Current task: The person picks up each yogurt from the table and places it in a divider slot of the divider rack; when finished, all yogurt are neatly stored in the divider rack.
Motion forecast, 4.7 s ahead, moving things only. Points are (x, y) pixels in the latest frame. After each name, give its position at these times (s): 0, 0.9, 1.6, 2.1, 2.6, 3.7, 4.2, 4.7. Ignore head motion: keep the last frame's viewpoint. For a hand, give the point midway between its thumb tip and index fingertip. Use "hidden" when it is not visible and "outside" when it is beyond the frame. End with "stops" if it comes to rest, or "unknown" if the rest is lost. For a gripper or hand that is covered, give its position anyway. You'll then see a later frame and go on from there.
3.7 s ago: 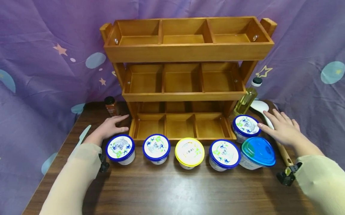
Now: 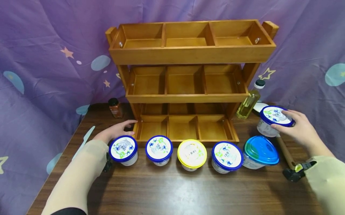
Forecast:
round yogurt tub with blue-rimmed lid: (274, 120) (259, 112) (230, 120) (217, 121) (213, 124) (217, 126) stops
right hand: (279, 118) (267, 112) (237, 120) (224, 121) (219, 122) (225, 126) (236, 126) (251, 134)

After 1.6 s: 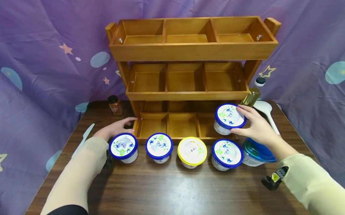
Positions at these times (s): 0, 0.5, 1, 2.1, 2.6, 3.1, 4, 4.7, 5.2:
round yogurt tub with blue-rimmed lid: (230, 118) (218, 119) (213, 122) (218, 124) stops
triangular yogurt tub with teal lid: (259, 152) (259, 152) (259, 152) (259, 152) (259, 152) (259, 152) (258, 149) (259, 148) (261, 138)
right hand: (237, 118) (225, 119) (219, 120) (225, 124) (236, 124) (251, 132) (262, 143) (262, 144) (267, 133)

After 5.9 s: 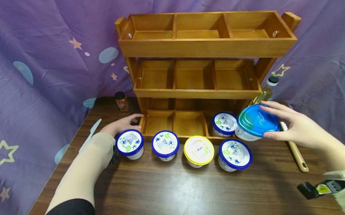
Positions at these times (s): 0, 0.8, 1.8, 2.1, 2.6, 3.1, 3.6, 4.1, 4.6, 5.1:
triangular yogurt tub with teal lid: (257, 123) (207, 121) (195, 121) stops
right hand: (263, 121) (214, 122) (199, 121) (199, 120) (200, 120) (210, 128) (224, 140) (235, 151) (238, 155) (238, 156)

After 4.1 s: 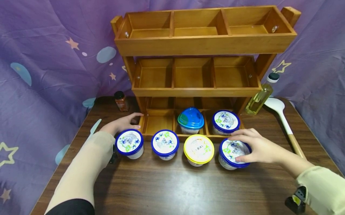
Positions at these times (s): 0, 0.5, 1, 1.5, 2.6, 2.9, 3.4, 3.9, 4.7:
round yogurt tub with blue-rimmed lid: (235, 153) (236, 154) (235, 154) (235, 154) (219, 130) (204, 124) (171, 118) (159, 119) (153, 118)
right hand: (235, 149) (238, 153) (238, 154) (237, 154) (223, 131) (209, 125) (178, 120) (166, 121) (158, 117)

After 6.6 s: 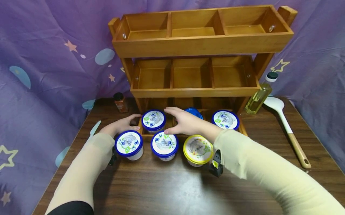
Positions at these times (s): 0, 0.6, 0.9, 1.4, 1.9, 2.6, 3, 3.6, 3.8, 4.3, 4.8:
round yogurt tub with yellow-rimmed lid: (198, 150) (198, 150) (196, 150) (197, 151) (199, 149) (216, 124) (228, 94) (239, 75) (240, 76) (240, 73) (236, 71)
right hand: (169, 120) (193, 137) (201, 146) (202, 152) (205, 150) (221, 126) (234, 100) (245, 83) (244, 85) (242, 83) (239, 77)

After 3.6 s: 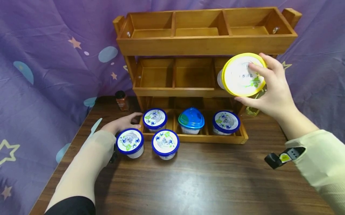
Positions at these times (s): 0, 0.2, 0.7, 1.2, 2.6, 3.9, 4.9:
right hand: (248, 83) (247, 86) (244, 83) (241, 78) (240, 97) (184, 139) (174, 148)

